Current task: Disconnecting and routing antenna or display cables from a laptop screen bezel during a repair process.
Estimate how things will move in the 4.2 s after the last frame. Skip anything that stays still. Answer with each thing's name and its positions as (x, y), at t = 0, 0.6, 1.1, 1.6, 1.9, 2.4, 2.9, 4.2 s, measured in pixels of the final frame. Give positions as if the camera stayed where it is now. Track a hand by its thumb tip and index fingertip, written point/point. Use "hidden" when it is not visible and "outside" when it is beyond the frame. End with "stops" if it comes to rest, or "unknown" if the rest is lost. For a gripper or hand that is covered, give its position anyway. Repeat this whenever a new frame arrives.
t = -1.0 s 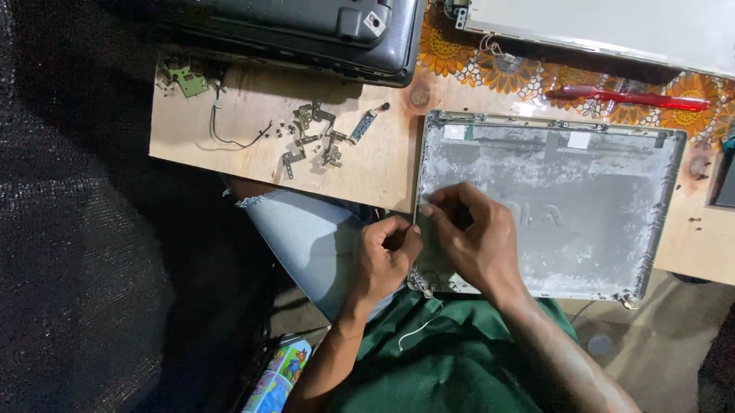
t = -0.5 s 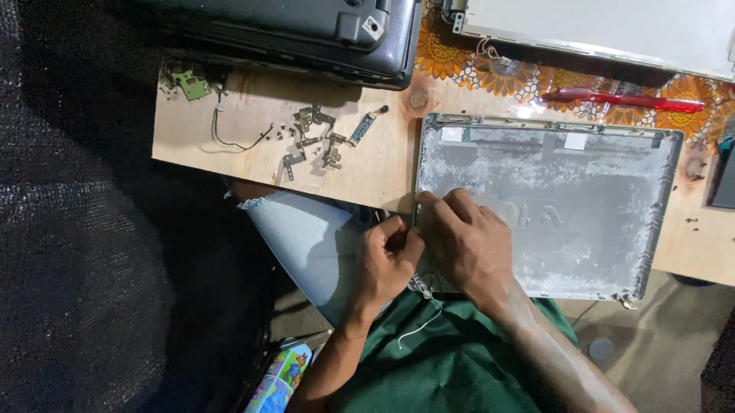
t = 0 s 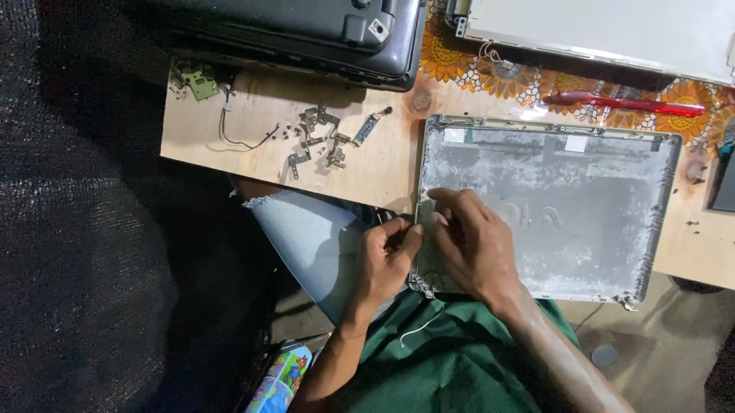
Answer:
thin white antenna cable: (431, 319) (417, 328) (415, 326) (428, 333) (443, 373) (415, 308) (410, 303) (424, 349)
left hand: (421, 229)/(419, 250) (421, 239)/(414, 251) (422, 250)/(415, 250) stops
right hand: (435, 218)/(426, 199) (408, 292)/(426, 282) (413, 281)/(418, 279) (414, 282)/(423, 289) (423, 307)/(432, 309) (415, 321)/(416, 310) (412, 317)/(415, 310) (417, 302)/(415, 286)

